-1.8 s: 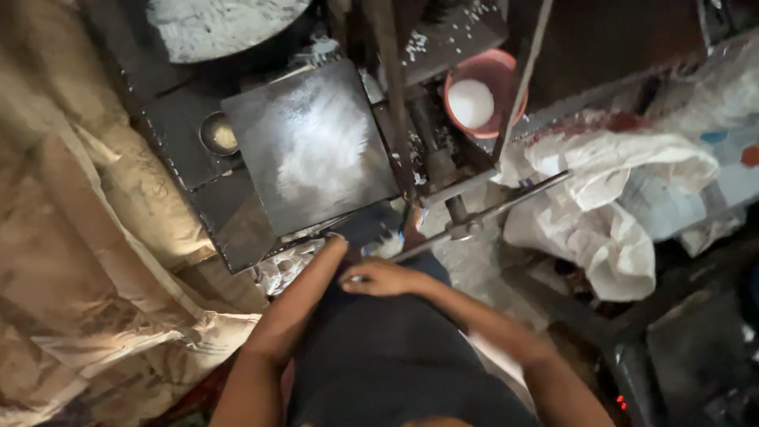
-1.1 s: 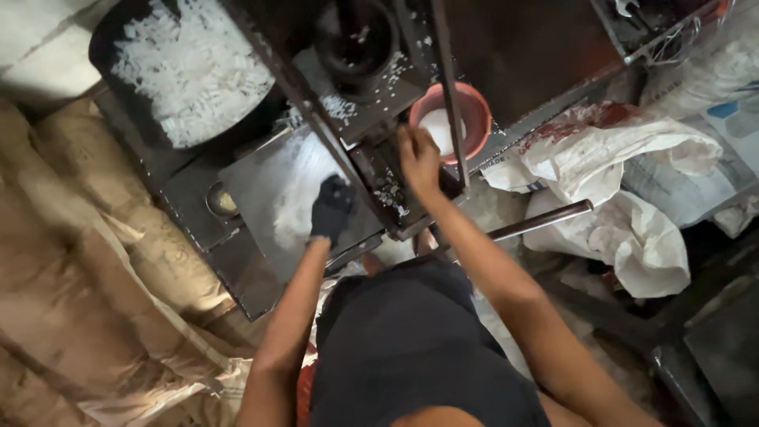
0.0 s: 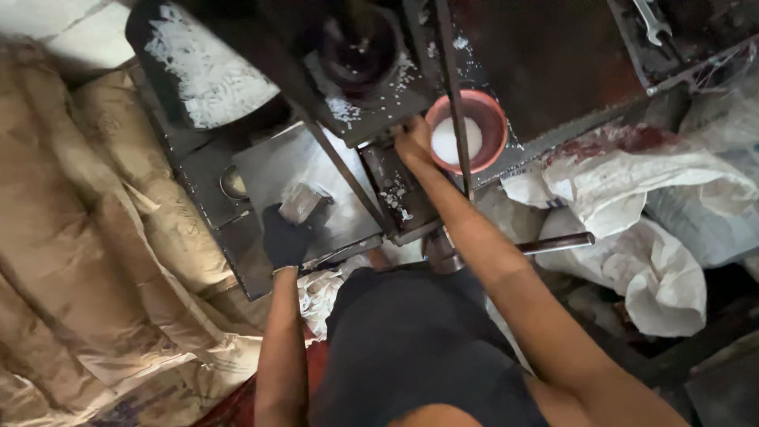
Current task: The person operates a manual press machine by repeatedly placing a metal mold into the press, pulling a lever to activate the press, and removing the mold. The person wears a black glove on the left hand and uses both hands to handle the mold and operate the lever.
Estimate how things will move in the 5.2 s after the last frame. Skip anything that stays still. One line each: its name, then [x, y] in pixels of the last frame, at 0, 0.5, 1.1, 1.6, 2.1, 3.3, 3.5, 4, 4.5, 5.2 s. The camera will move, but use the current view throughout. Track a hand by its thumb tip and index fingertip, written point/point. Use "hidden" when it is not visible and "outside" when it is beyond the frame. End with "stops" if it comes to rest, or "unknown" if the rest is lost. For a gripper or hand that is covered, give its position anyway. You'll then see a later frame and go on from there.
steel block mold: [302, 203] [296, 206] [289, 209] [292, 207] [284, 210] [292, 214] [294, 216] [295, 224] [296, 232] [321, 212]
left hand: [310, 223]/[278, 207] [301, 224]/[274, 205] [294, 227]/[268, 205] [295, 227]/[270, 203] [300, 217]/[264, 210] [329, 228]/[319, 216] [342, 192]/[335, 179] [359, 156]/[355, 155] [318, 251]/[282, 214] [336, 234]/[312, 184]
right hand: [398, 126]/[399, 120] [390, 140]/[398, 135] [389, 137]/[382, 144] [406, 132]/[403, 133] [441, 125]/[446, 124] [338, 244]/[338, 227] [393, 206]/[397, 203] [411, 196]/[415, 196] [411, 196]/[418, 196] [410, 193]/[427, 208]

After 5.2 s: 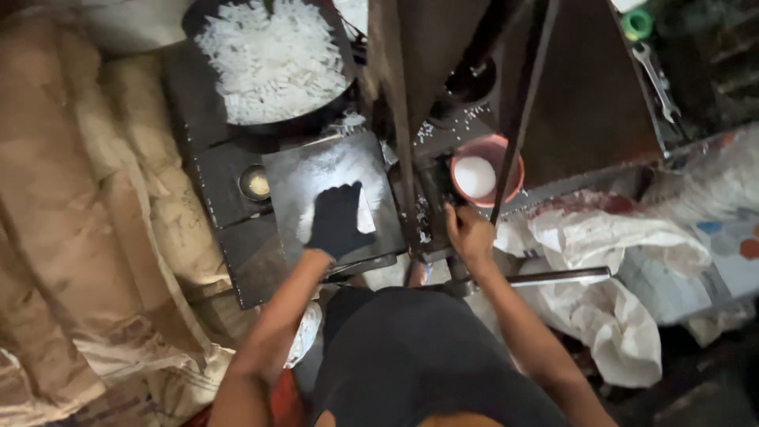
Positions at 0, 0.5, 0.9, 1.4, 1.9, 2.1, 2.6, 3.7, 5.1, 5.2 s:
steel block mold: [359, 213] [364, 218] [328, 223] [329, 221] [319, 219] [320, 216] [317, 226] [318, 217] [338, 195] [351, 181]
small translucent molded plastic piece: hidden hidden hidden [340, 229] [359, 237] [357, 219] hidden hidden hidden hidden
left hand: [371, 237]/[357, 185] [362, 243]/[361, 198] [322, 198]/[314, 185] [319, 198]/[314, 191] [288, 219]/[291, 209] [300, 243]/[289, 218] [333, 240]/[297, 219] [384, 175]/[380, 165] [341, 217]/[320, 191] [349, 206]/[332, 177]
right hand: [448, 207]/[460, 223] [453, 214]/[458, 218] [365, 237]/[365, 239] [347, 229]/[345, 233] [371, 242]/[367, 245] [367, 213]/[361, 215] [339, 216]/[312, 202] [447, 213]/[453, 222] [427, 223]/[426, 218] [443, 213]/[445, 209]

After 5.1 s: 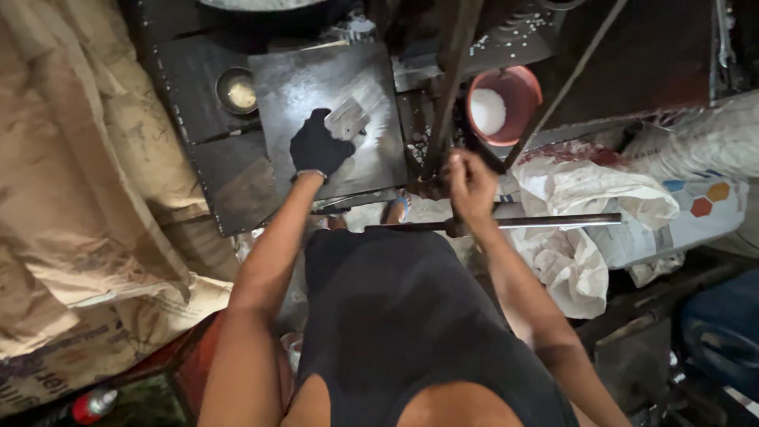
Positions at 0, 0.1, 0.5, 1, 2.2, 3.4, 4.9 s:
steel block mold: [346, 120] [362, 105] [407, 63] [430, 96] hidden hidden hidden
long steel vise handle bar: [480, 224] [480, 224] [480, 224] [480, 224] [462, 227] [489, 216] [489, 223]
left hand: [354, 145]/[330, 113] [364, 133]/[344, 97] [411, 86]/[383, 51] [423, 77]/[411, 58] [386, 201]/[389, 191] [425, 195]/[413, 176] [447, 138]/[448, 151]
right hand: [455, 157]/[453, 152] [472, 147]/[473, 143] [472, 142]/[475, 141] [466, 142]/[468, 145] [458, 204]/[449, 207] [597, 153]/[572, 164] outside

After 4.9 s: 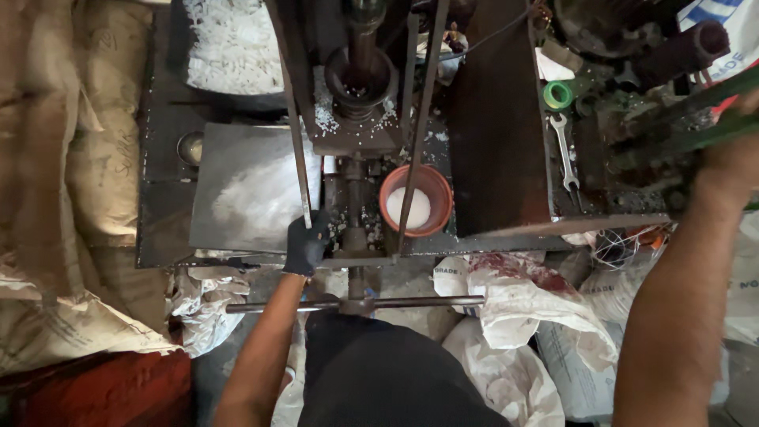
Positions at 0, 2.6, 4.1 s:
right hand: [756, 96]/[746, 104] [693, 230]/[705, 222] [423, 183]/[419, 193]

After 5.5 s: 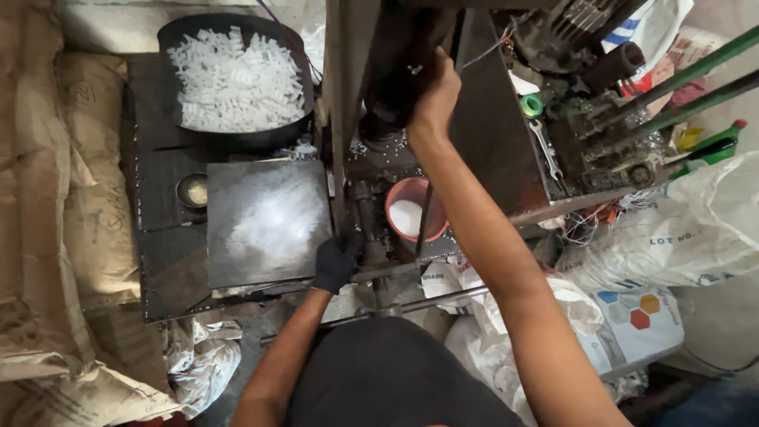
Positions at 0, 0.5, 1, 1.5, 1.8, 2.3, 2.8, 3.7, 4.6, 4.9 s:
long steel vise handle bar: [385, 312] [385, 312] [385, 312] [381, 313] [377, 317] [385, 318] [371, 318] [394, 317] stops
handful of white plastic pellets: [416, 70] [385, 112] hidden hidden hidden hidden hidden hidden hidden hidden
left hand: [360, 238]/[359, 237] [351, 235]/[354, 236] [341, 232]/[340, 233] [302, 337]/[289, 332] [288, 341]/[281, 337] [299, 330]/[290, 330] [293, 303]/[301, 305] [301, 233]/[305, 231] [304, 192]/[291, 176] [261, 231]/[236, 209]
right hand: [444, 56]/[424, 48] [506, 97]/[491, 126] [430, 209]/[424, 192] [489, 260]/[481, 263] [496, 274]/[488, 285] [517, 278]/[500, 289] [222, 343]/[225, 335] [396, 188]/[403, 176] [363, 185]/[360, 187] [360, 182]/[357, 185]

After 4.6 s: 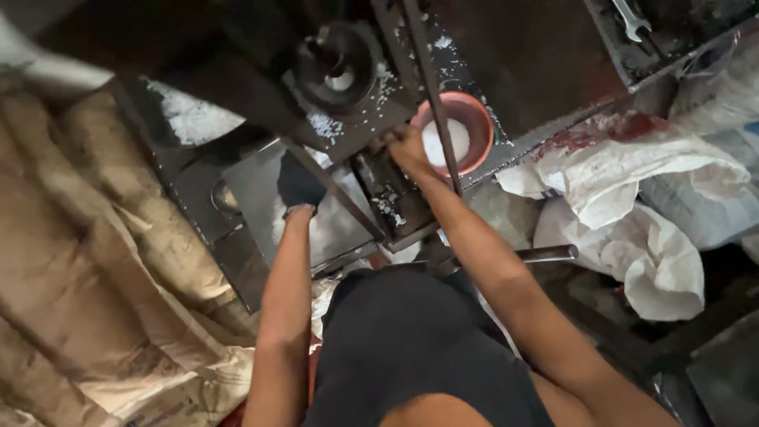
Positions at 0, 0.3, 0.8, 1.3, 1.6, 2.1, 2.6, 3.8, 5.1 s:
steel block mold: hidden [287, 223] [287, 226] [288, 226] [279, 228] [265, 228] [267, 240] [267, 240] [279, 236]
left hand: [326, 169]/[306, 157] [301, 232]/[268, 221] [300, 240]/[267, 226] [299, 241]/[268, 224] [293, 243]/[263, 225] [290, 238]/[257, 227] [265, 260]/[274, 255] [323, 179]/[313, 165] [275, 211]/[292, 207]
right hand: [385, 133]/[383, 135] [381, 131]/[378, 137] [374, 134]/[376, 133] [375, 125]/[375, 131] [404, 118]/[398, 124] [441, 118]/[449, 121] [318, 267]/[323, 242] [380, 202]/[382, 197] [383, 197]/[387, 189]

